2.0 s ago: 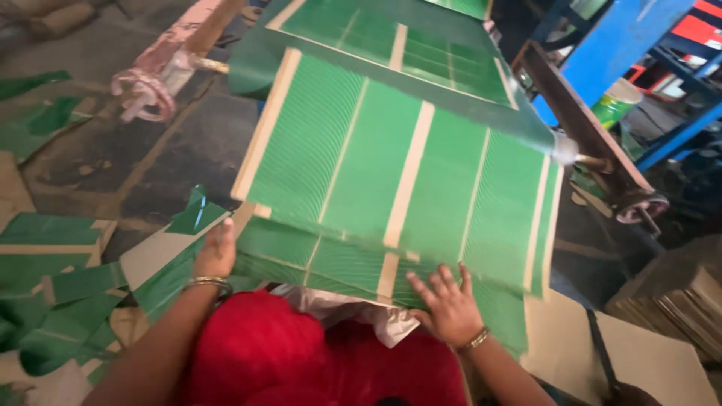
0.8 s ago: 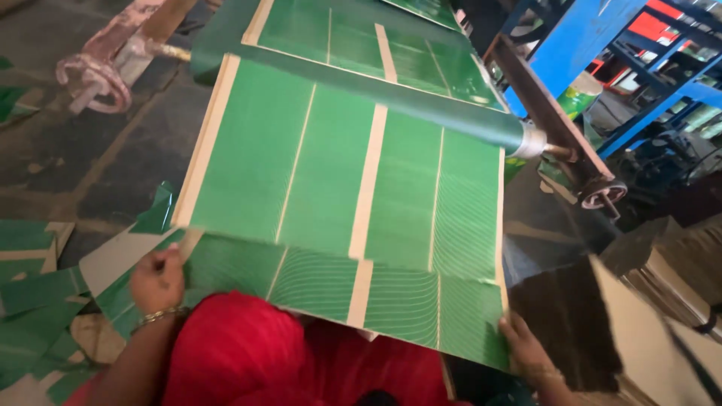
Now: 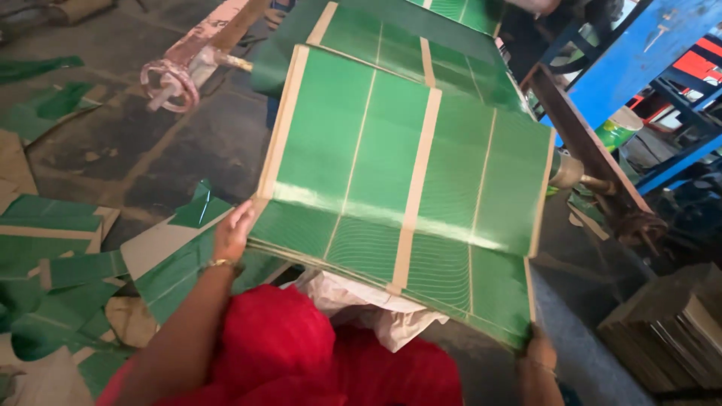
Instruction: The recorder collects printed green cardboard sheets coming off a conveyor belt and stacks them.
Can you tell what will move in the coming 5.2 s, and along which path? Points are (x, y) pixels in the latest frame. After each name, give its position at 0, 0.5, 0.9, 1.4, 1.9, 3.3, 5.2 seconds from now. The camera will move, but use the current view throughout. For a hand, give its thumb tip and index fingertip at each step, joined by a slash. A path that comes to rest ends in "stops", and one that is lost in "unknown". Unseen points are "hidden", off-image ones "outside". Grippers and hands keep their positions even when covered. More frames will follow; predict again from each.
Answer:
stack of green printed cardboard sheets: (395, 259) (393, 239) (386, 244) (408, 226) (386, 238) (378, 251) (346, 239)
left hand: (248, 212)/(249, 204) (226, 236)/(225, 225) (213, 231)/(221, 234) (218, 209)/(220, 203) (237, 218)/(232, 217) (237, 233)/(226, 237) (225, 216)/(229, 204)
right hand: (535, 323)/(526, 326) (557, 318)/(542, 311) (547, 319)/(540, 320) unknown

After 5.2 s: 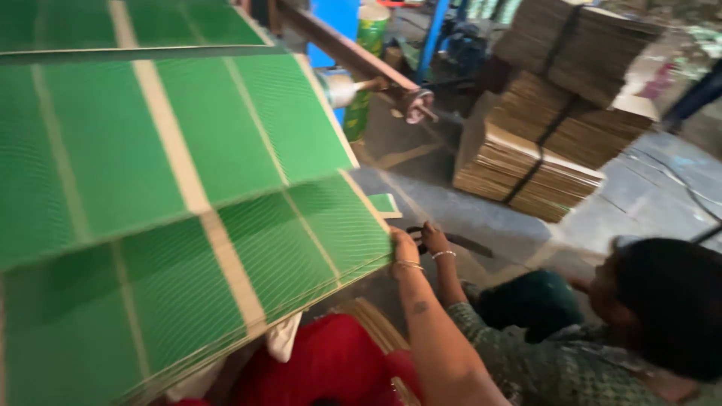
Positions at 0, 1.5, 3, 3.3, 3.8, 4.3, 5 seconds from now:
stack of green printed cardboard sheets: (192, 288) (253, 279) (235, 255) (245, 267) (224, 260) (239, 291) (221, 257)
left hand: (19, 374)/(15, 357) outside outside outside outside outside outside
right hand: (395, 232)/(387, 227) (406, 226)/(400, 229) (405, 221)/(401, 216) (406, 222)/(401, 221) (404, 226)/(400, 218) (407, 222)/(402, 220) (399, 225)/(396, 222)

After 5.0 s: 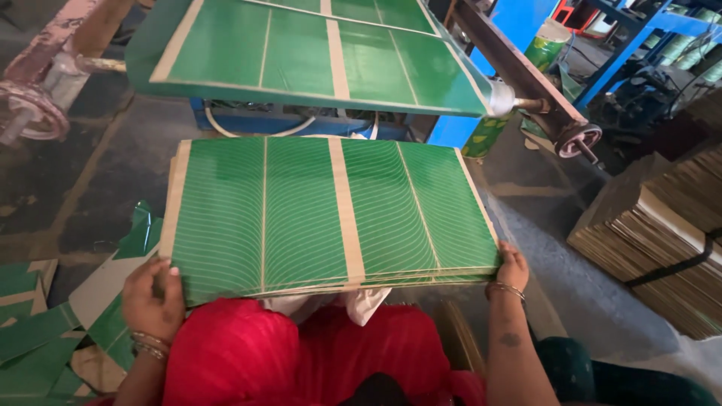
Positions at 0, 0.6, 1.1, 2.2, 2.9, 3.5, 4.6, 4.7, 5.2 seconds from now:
stack of green printed cardboard sheets: (338, 212) (343, 250) (345, 211) (354, 221) (361, 205) (359, 208) (362, 256) (364, 233) (356, 211)
left hand: (174, 271)/(165, 263) (176, 272)/(139, 251) (179, 271)/(173, 259) (181, 268)/(167, 247) (185, 269)/(177, 252) (177, 280)/(147, 260) (179, 279)/(165, 258) (174, 281)/(150, 259) (181, 278)/(169, 261)
right hand: (505, 246)/(504, 242) (526, 243)/(516, 241) (514, 248)/(513, 244) (519, 239)/(517, 233) (520, 243)/(518, 236) (529, 247)/(521, 247) (527, 245)/(509, 237) (543, 249)/(520, 238) (520, 249)/(516, 242)

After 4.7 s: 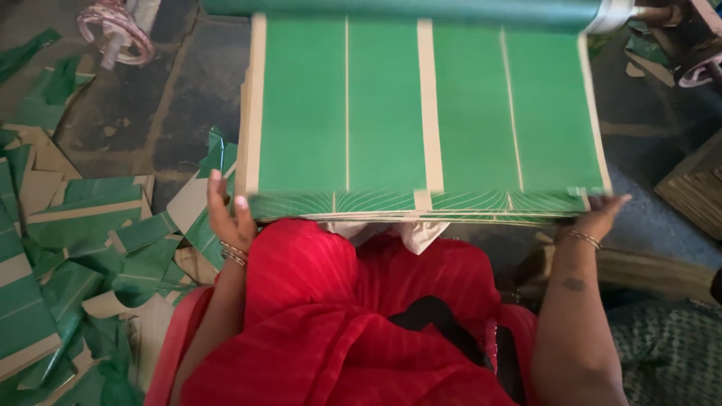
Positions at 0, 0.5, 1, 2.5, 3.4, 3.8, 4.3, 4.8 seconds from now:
stack of green printed cardboard sheets: (420, 164) (413, 140) (420, 162) (381, 172) (383, 146) (390, 187) (407, 135) (417, 170)
left hand: (239, 196)/(218, 173) (245, 194)/(234, 177) (228, 198)/(203, 174) (220, 206)/(217, 198) (209, 213)/(206, 206) (214, 213)/(179, 194) (236, 199)/(229, 183) (248, 201)/(229, 176)
right hand: (622, 194)/(595, 182) (592, 194)/(588, 187) (624, 200)/(603, 188) (568, 201)/(561, 197) (579, 194)/(573, 191) (579, 195)/(576, 192) (586, 193)/(587, 186) (599, 189)/(591, 188)

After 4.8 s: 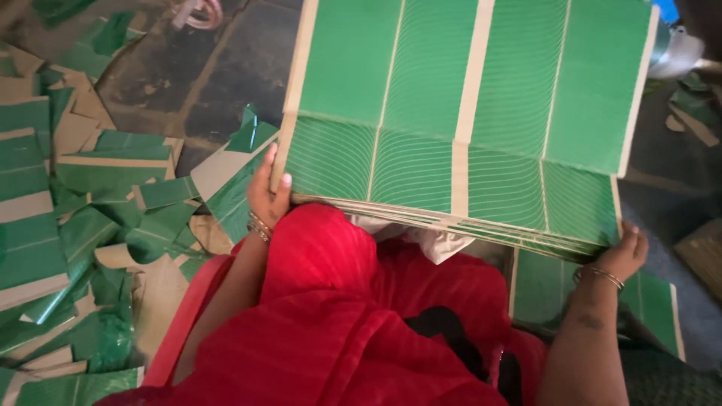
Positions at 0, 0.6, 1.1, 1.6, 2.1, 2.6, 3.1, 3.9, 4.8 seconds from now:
stack of green printed cardboard sheets: (453, 175) (456, 142) (454, 185) (456, 138) (456, 144) (451, 188) (456, 180) (454, 165) (456, 141)
left hand: (285, 175)/(271, 148) (290, 168)/(286, 150) (293, 169)/(257, 136) (286, 168)/(284, 149) (291, 167)/(270, 144) (292, 176)/(280, 143) (267, 167)/(266, 152) (280, 169)/(275, 146) (287, 176)/(281, 149)
right hand: (637, 228)/(628, 226) (627, 227)/(626, 226) (652, 229)/(647, 224) (626, 224)/(628, 220) (621, 229)/(629, 219) (654, 230)/(651, 226) (627, 226)/(627, 224) (629, 224)/(629, 219) (653, 237)/(653, 230)

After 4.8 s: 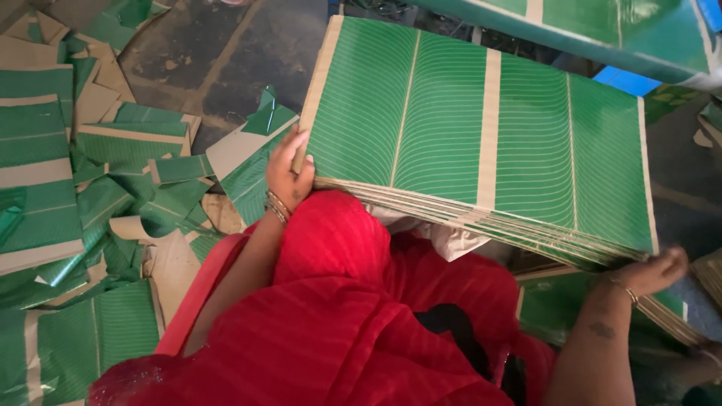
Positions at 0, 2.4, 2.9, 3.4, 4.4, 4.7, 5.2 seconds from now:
stack of green printed cardboard sheets: (483, 138) (483, 148) (482, 140) (482, 151) (478, 157) (470, 166) (484, 146)
single green printed cardboard sheet: hidden (606, 9) hidden hidden (497, 115) (489, 131) hidden
left hand: (309, 157)/(305, 130) outside unknown
right hand: (672, 254)/(673, 247) (649, 250)/(652, 241) (648, 244)/(651, 237) (649, 244)/(649, 237) (661, 234)/(663, 229) (646, 235)/(652, 230) (683, 240)/(671, 223)

